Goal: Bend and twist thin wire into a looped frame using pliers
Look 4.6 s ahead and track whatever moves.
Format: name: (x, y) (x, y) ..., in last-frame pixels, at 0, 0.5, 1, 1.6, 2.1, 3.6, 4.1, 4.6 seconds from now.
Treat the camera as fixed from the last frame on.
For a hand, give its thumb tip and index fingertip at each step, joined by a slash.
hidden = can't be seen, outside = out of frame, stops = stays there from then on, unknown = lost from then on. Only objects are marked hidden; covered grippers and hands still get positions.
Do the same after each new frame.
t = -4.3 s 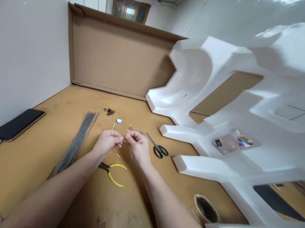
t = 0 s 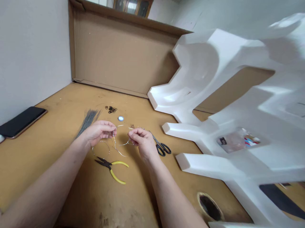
thin looped wire: (121, 144) (120, 144) (120, 145) (119, 146) (118, 145) (118, 147) (116, 138) (112, 142)
left hand: (116, 129)/(115, 129) (116, 129)/(115, 129) (116, 129)/(114, 129) (117, 138)/(118, 139) (118, 137)/(118, 137) (118, 136)/(118, 136) (115, 129)/(113, 130) (109, 130)/(105, 130)
right hand: (128, 132)/(130, 136) (128, 132)/(130, 135) (126, 134)/(129, 137) (118, 141)/(121, 143) (121, 132)/(120, 140) (121, 135)/(122, 138) (119, 125)/(119, 132) (128, 131)/(128, 133)

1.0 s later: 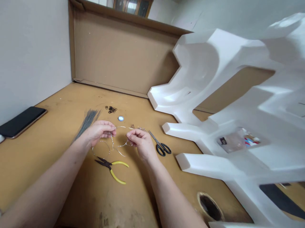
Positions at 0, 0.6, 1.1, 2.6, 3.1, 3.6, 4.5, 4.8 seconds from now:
thin looped wire: (120, 145) (119, 146) (118, 145) (118, 147) (116, 138) (113, 142) (111, 138) (111, 139)
left hand: (116, 129)/(114, 129) (117, 138)/(118, 139) (118, 137)/(119, 137) (118, 136)/(118, 136) (115, 129)/(113, 130) (109, 130)/(105, 130) (110, 131)/(108, 131) (110, 132)/(107, 133)
right hand: (126, 134)/(129, 137) (118, 141)/(121, 143) (121, 132)/(120, 140) (121, 135)/(122, 138) (119, 125)/(119, 132) (128, 131)/(128, 133) (115, 123)/(114, 125) (117, 127)/(114, 123)

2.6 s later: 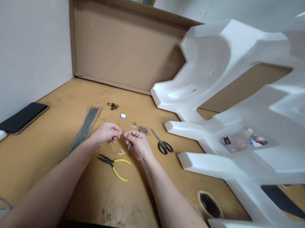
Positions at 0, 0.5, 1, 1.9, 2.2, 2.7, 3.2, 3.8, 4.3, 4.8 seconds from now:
thin looped wire: (120, 146) (118, 136) (115, 140) (113, 136) (113, 137) (119, 145) (124, 147) (123, 140) (124, 141) (116, 132)
left hand: (120, 134)/(121, 134) (117, 128)/(115, 128) (111, 128)/(107, 128) (113, 129)/(110, 129) (112, 130)/(109, 130) (115, 133)/(113, 133) (120, 134)/(120, 134) (119, 132)/(119, 133) (129, 131)/(126, 130) (118, 126)/(115, 126)
right hand: (123, 133)/(125, 137) (121, 124)/(122, 131) (130, 129)/(131, 131) (117, 121)/(116, 122) (119, 125)/(116, 120) (132, 120)/(134, 123) (135, 132)/(135, 132) (131, 135)/(131, 134) (129, 135)/(129, 135) (119, 176)/(118, 173)

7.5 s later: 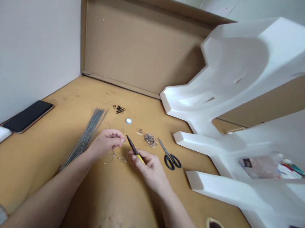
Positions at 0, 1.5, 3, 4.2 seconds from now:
yellow-handled pliers: (135, 152) (135, 153) (134, 159) (127, 158)
right hand: (131, 155)/(128, 157) (131, 154)/(133, 165) (135, 163)/(135, 174) (127, 161)/(122, 161)

